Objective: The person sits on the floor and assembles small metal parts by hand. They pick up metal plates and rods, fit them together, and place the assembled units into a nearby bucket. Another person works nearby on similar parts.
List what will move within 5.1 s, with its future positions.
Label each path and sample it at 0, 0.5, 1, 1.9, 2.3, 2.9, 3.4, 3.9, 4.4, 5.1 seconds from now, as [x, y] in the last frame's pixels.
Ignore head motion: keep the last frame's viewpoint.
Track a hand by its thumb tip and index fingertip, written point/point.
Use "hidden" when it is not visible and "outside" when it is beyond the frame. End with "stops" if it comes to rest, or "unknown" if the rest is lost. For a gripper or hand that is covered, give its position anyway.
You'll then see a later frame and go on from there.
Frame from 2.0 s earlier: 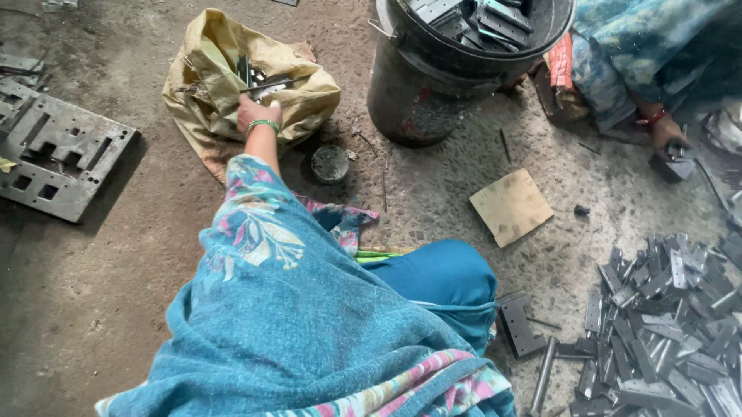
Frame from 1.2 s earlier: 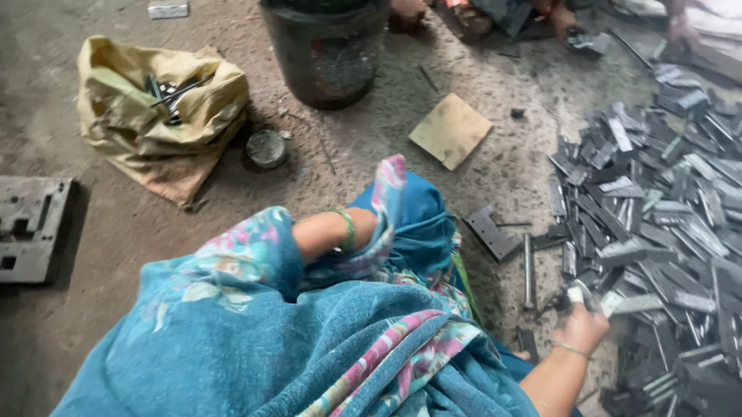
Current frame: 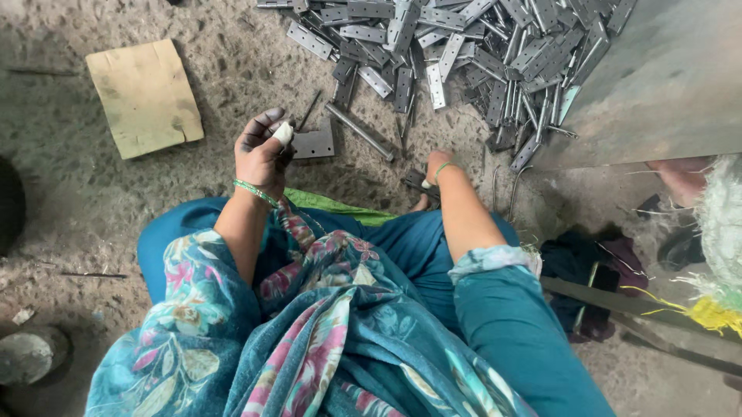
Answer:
steel hinge (base of hinge stack): [420, 183] [418, 157] [415, 125] [348, 119] [338, 127] [328, 133] [327, 150] [308, 141] [318, 149] [319, 145]
left hand: [283, 135]/[277, 119] [278, 135]/[277, 117] [296, 142]/[294, 128] [283, 138]/[275, 124] [284, 140]/[278, 123] [290, 142]/[281, 130] [303, 150]/[290, 140] [313, 147]/[307, 128] stops
right hand: [428, 181]/[430, 166] [422, 175]/[424, 145] [423, 126]/[420, 118] [353, 138]/[346, 136] [346, 151]/[342, 147] [341, 154]/[340, 154] [339, 159]/[341, 160] [332, 162]/[329, 151] [343, 152]/[342, 143] [333, 154]/[328, 152]

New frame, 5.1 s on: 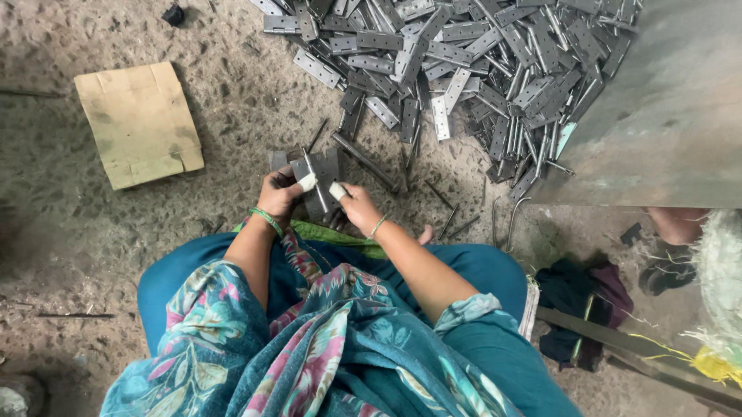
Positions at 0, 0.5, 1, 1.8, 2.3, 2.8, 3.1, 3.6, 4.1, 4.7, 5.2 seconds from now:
steel hinge (base of hinge stack): [317, 183] [282, 173] [280, 173] [295, 163] [304, 170] [301, 167] [301, 170] [294, 171] [287, 165] [277, 159] [252, 169]
steel hinge: [441, 117] [445, 115] [445, 120] [315, 202] [335, 186] [324, 195] [318, 198] [323, 172] hidden hidden hidden
steel hinge: hidden hidden hidden [401, 105] [401, 105] [401, 105] [401, 105] [401, 105] [398, 98] [408, 116] [341, 162]
left hand: [309, 184]/[308, 169] [288, 167]/[285, 157] [286, 166]/[284, 155] [315, 174]/[302, 159] [323, 185]/[313, 166] [316, 186]/[310, 167] [318, 181]/[310, 168] [301, 172]/[296, 157] [297, 167]/[295, 146] [282, 153]/[280, 142] [266, 160]/[253, 139]
right hand: [330, 190]/[324, 187] [441, 134]/[458, 122] [443, 140]/[448, 136] [336, 202]/[340, 178] [361, 193]/[354, 173] [348, 190]/[343, 181] [341, 198]/[343, 186] [341, 177]/[343, 166] [404, 115]/[409, 88] [414, 137]/[416, 125] [355, 175]/[354, 168]

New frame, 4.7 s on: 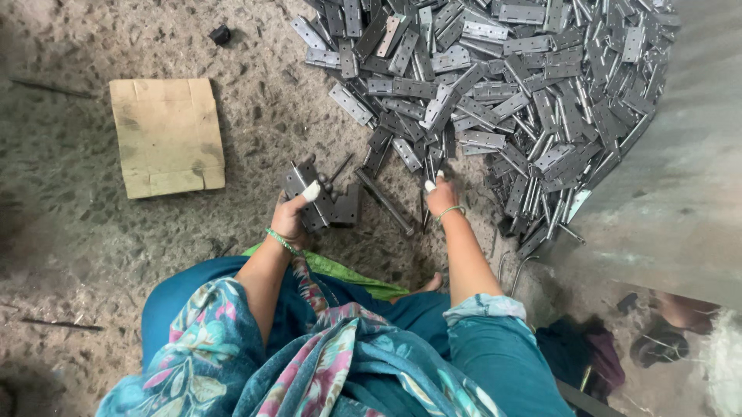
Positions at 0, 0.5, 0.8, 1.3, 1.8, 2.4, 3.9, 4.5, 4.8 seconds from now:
steel hinge (base of hinge stack): [308, 195] [285, 203] [289, 197] [299, 199] [315, 204] [320, 210] [302, 204] [300, 213] [303, 206]
steel hinge: [432, 166] [364, 202] [366, 201] [364, 204] [350, 217] [358, 201] hidden hidden hidden
steel hinge: [407, 154] [407, 154] [407, 154] [407, 154] [407, 154] [407, 154] [402, 172] [368, 213] [374, 211]
left hand: [315, 190]/[314, 179] [302, 197]/[292, 175] [305, 195]/[296, 187] [316, 201]/[301, 191] [333, 214]/[323, 196] [318, 204]/[323, 195] [306, 194]/[304, 174] [311, 200]/[304, 192] [315, 199]/[301, 189]
right hand: [435, 186]/[438, 173] [374, 215]/[373, 207] [373, 218]/[376, 207] [370, 220]/[375, 203] [361, 215]/[353, 214] [368, 227]/[368, 211] [404, 202]/[401, 192] [368, 222]/[370, 212] [377, 221]/[380, 213]

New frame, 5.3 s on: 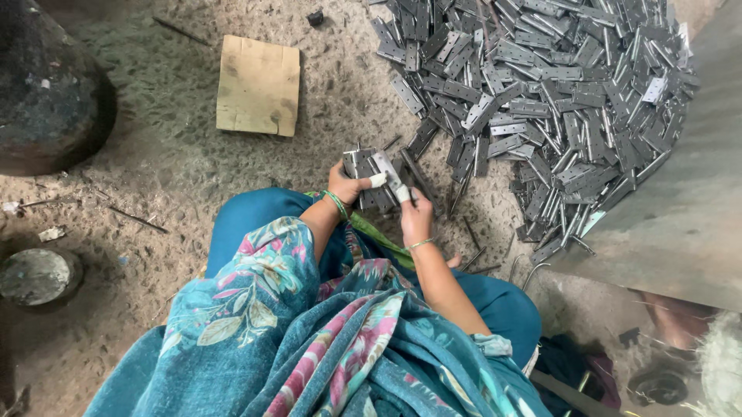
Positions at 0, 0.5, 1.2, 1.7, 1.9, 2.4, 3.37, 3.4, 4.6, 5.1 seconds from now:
steel hinge (base of hinge stack): [363, 174] [356, 169] [374, 162] [373, 170] [374, 165] [359, 164] [321, 139] [322, 140] [332, 150] [340, 172]
steel hinge: [391, 177] [406, 178] hidden hidden hidden hidden hidden hidden hidden hidden
steel hinge: hidden hidden [448, 149] [431, 146] [432, 144] [410, 182] [359, 124] [358, 123] [400, 177] [386, 193]
left hand: [378, 181]/[367, 161] [366, 171]/[360, 160] [365, 150]/[378, 142] [386, 173]/[383, 163] [387, 170]/[381, 159] [370, 165]/[363, 156] [330, 132]/[322, 123] [333, 133]/[326, 124] [342, 153]/[336, 139] [354, 178]/[349, 161]
right hand: [401, 193]/[400, 187] [422, 192]/[419, 187] [435, 161]/[442, 143] [443, 148]/[441, 130] [442, 154]/[439, 139] [426, 186]/[425, 182] [369, 149]/[374, 133] [368, 147]/[372, 129] [400, 201]/[400, 197] [395, 202]/[393, 199]

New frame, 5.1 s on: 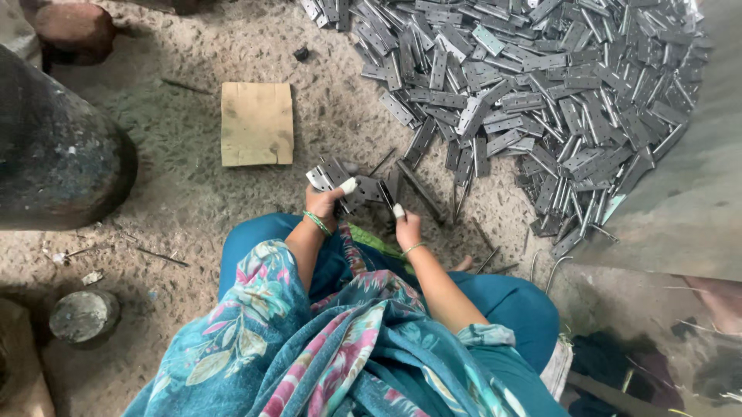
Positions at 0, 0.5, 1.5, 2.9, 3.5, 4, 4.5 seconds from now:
steel hinge (base of hinge stack): [332, 183] [352, 194] [347, 199] [338, 169] [368, 183] [375, 181] [373, 186]
steel hinge: [387, 198] [372, 202] [391, 194] hidden hidden hidden hidden
thick steel rod: [421, 192] [421, 192] [421, 192] [413, 186] [440, 166] [436, 175] [407, 191]
left hand: [345, 187]/[339, 171] [369, 203]/[365, 191] [353, 196]/[353, 187] [351, 178]/[342, 163] [382, 191]/[374, 171] stops
right hand: [398, 206]/[396, 203] [385, 222]/[384, 204] [407, 204]/[407, 199] [418, 215]/[427, 205] [435, 207]/[433, 198] [421, 215]/[419, 212] [401, 213]/[402, 208]

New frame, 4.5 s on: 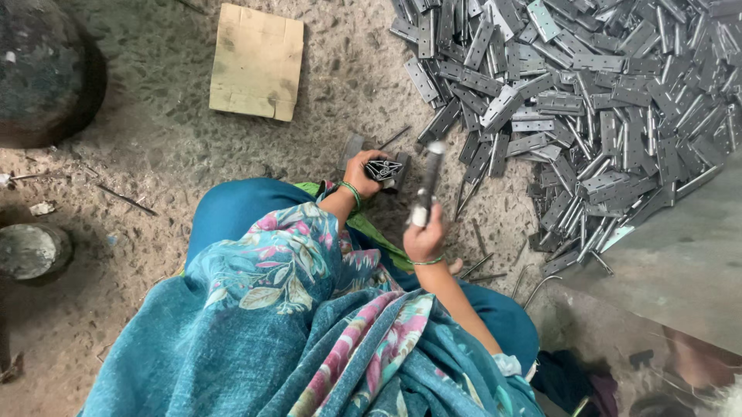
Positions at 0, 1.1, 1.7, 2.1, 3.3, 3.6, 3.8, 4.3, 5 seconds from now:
steel hinge (base of hinge stack): [381, 170] [382, 175] [387, 180] [361, 157] hidden hidden hidden hidden hidden
thick steel rod: [428, 183] [401, 172] [411, 175] [429, 193] stops
left hand: [390, 182]/[386, 159] [388, 185]/[384, 162] [395, 192]/[388, 171] [377, 167]/[364, 151] [352, 206]/[394, 166] [361, 247]/[385, 221] [367, 245]/[381, 220] [359, 245]/[370, 224] [370, 239]/[371, 217]
right hand: [413, 204]/[414, 198] [410, 207]/[411, 199] [427, 205]/[430, 202] [428, 196]/[447, 181] [424, 205]/[429, 191] [432, 201]/[435, 186] [436, 200]/[438, 184] [438, 200]/[439, 184] [464, 193]/[465, 178]

